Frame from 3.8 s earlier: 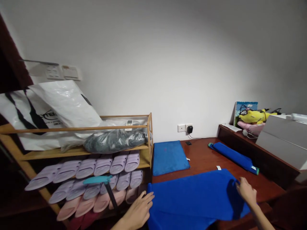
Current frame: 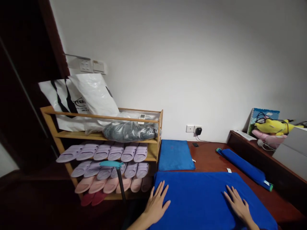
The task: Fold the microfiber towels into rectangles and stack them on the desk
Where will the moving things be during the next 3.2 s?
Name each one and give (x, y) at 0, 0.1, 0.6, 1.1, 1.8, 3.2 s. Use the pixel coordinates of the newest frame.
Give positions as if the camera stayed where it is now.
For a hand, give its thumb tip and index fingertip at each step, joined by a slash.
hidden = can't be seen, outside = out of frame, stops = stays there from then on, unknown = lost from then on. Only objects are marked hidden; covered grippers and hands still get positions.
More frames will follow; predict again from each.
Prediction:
left hand: (169, 199)/(169, 184) (168, 193)/(167, 180) (174, 190)/(172, 178) (172, 192)/(170, 179) (163, 184)/(161, 175) (187, 195)/(191, 181)
right hand: (226, 194)/(228, 185) (229, 194)/(231, 185) (230, 193)/(233, 185) (225, 193)/(225, 185) (217, 194)/(220, 183) (223, 181)/(224, 176)

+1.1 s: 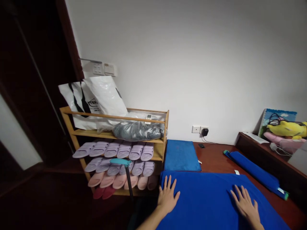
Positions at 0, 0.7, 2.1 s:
left hand: (177, 192)/(175, 179) (168, 184)/(167, 174) (194, 197)/(197, 183)
right hand: (233, 198)/(233, 189) (224, 198)/(227, 187) (231, 185)/(232, 180)

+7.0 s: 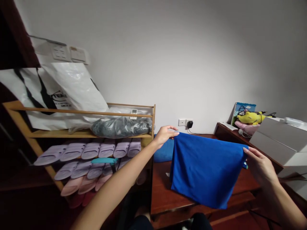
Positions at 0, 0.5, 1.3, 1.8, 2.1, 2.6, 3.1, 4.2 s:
dark blue microfiber towel: (205, 169) (194, 156) (189, 163) (188, 165) (190, 173) (187, 194) (178, 178) (175, 178)
left hand: (180, 134)/(177, 131) (172, 131)/(171, 130) (165, 139)/(162, 141) (157, 141)/(156, 144) (149, 161)/(144, 165) (156, 172)/(149, 176) (159, 152)/(155, 156) (165, 161)/(164, 154)
right hand: (244, 150)/(244, 148) (232, 146)/(229, 143) (227, 146)/(227, 145) (231, 148)/(230, 148) (244, 162)/(242, 159) (222, 165)/(223, 168) (198, 150)/(199, 154) (183, 159)/(186, 153)

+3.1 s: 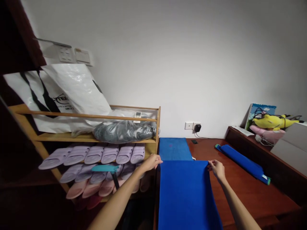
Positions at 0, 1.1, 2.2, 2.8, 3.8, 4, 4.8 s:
dark blue microfiber towel: (186, 195) (181, 191) (183, 190) (182, 185) (186, 207) (186, 212) (185, 209)
light blue folded towel: (175, 149) (175, 149) (175, 149) (175, 151) (181, 166) (181, 171) (182, 178)
left hand: (164, 161)/(159, 165) (171, 170)/(170, 161) (176, 170)/(174, 161) (177, 170)/(174, 161) (185, 196)/(180, 182) (183, 206)/(180, 189) (164, 201)/(167, 195)
right hand: (208, 160)/(209, 164) (191, 168)/(194, 161) (186, 168)/(188, 162) unknown

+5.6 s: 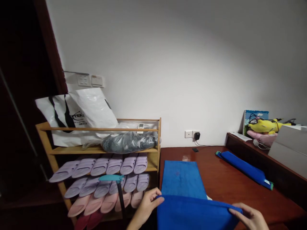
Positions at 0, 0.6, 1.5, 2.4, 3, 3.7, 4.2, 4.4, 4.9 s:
dark blue microfiber towel: (196, 215) (193, 200) (183, 175) (181, 182) (182, 181) (183, 192) (183, 187) (183, 186) (182, 183)
left hand: (164, 197)/(160, 199) (158, 170)/(156, 171) (167, 152)/(167, 154) (174, 168)/(172, 162) (178, 197)/(180, 184) (180, 211)/(179, 195) (180, 203)/(178, 189) (178, 203)/(177, 189) (178, 210)/(178, 194)
right hand: (232, 209)/(230, 207) (235, 179)/(233, 175) (201, 155)/(202, 158) (188, 169)/(191, 163) (181, 189)/(182, 180) (189, 211)/(189, 197) (190, 206)/(188, 191) (190, 205)/(188, 193) (183, 220)/(186, 200)

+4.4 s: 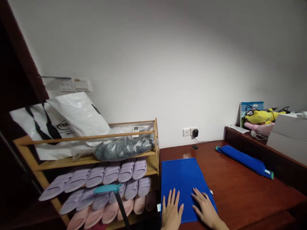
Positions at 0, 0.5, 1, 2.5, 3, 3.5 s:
dark blue microfiber towel: (185, 187) (184, 184) (178, 164) stops
dark blue microfiber towel: (244, 159) (244, 159) (244, 159) (244, 159) (241, 155) (239, 153)
left hand: (181, 205)/(179, 191) (182, 213)/(180, 196) (177, 180)/(175, 171) (179, 179)/(177, 169) stops
right hand: (193, 207)/(191, 194) (188, 223)/(190, 201) (181, 188)/(184, 175) unknown

